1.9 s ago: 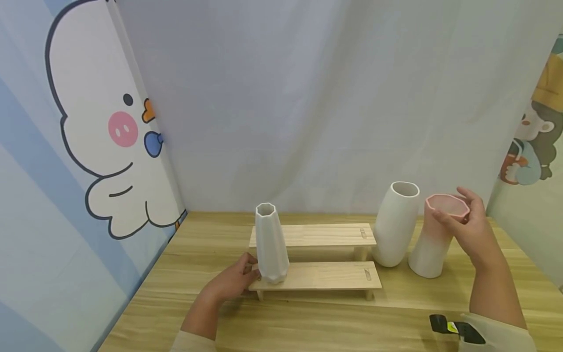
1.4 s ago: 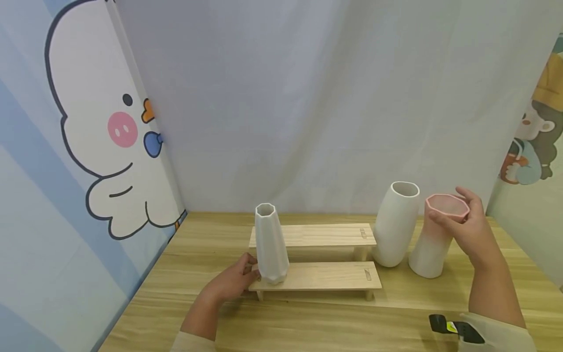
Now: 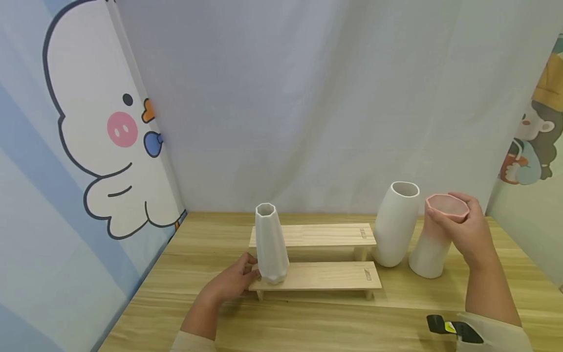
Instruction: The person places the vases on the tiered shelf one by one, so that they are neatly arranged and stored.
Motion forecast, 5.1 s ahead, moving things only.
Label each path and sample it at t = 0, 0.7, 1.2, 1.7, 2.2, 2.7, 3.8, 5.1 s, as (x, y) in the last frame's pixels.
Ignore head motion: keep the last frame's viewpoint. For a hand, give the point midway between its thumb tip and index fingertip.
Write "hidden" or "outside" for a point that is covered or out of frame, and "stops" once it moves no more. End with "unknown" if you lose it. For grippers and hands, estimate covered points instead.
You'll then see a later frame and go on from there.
pink and white gradient vase: (436, 238) (439, 238) (445, 240) (440, 244) (435, 248) (427, 252) (418, 248) (396, 246)
right hand: (429, 199) (433, 199) (436, 198) (433, 201) (427, 206) (418, 210) (409, 206) (386, 204)

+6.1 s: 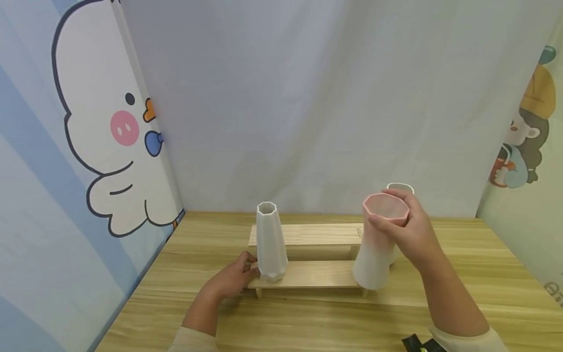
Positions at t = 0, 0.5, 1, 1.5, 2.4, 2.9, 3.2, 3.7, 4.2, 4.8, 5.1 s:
pink and white gradient vase: (378, 242) (370, 242) (363, 242) (358, 242) (350, 242) stops
right hand: (368, 203) (360, 203) (353, 204) (347, 204) (339, 204) (338, 204) (337, 204) (336, 203) (340, 200) (349, 196) (357, 192)

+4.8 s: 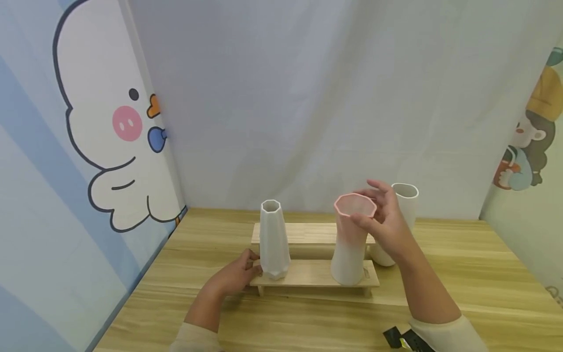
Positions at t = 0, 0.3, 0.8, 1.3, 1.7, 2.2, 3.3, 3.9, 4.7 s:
right hand: (353, 196) (361, 192) (380, 184) (397, 179) (409, 177) (413, 176) (391, 180) (389, 180) (385, 185)

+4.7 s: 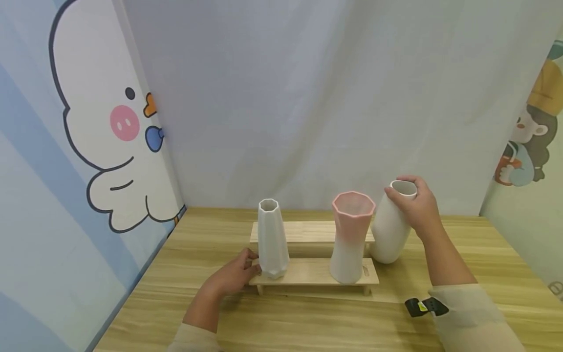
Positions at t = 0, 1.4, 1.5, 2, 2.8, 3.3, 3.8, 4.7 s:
smooth rounded white vase: (392, 222) (395, 221) (395, 220) (398, 217) (406, 205) (404, 198) (399, 192) (381, 185)
right hand: (384, 183) (388, 180) (389, 179) (391, 176) (399, 160) (397, 151) (391, 145) (371, 140)

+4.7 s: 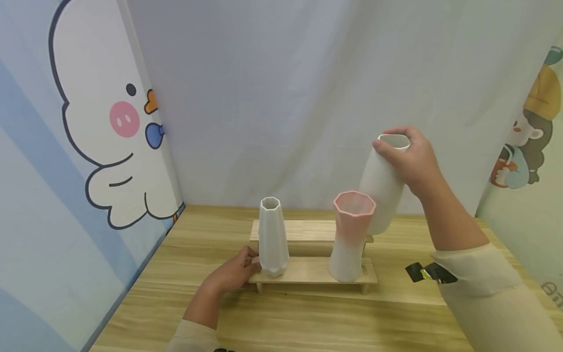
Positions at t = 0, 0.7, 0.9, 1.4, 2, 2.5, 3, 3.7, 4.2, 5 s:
smooth rounded white vase: (382, 185) (370, 181) (366, 180) (362, 179) (353, 181) (348, 182) (347, 183) stops
right hand: (371, 141) (360, 140) (356, 139) (351, 139) (342, 139) (338, 142) stops

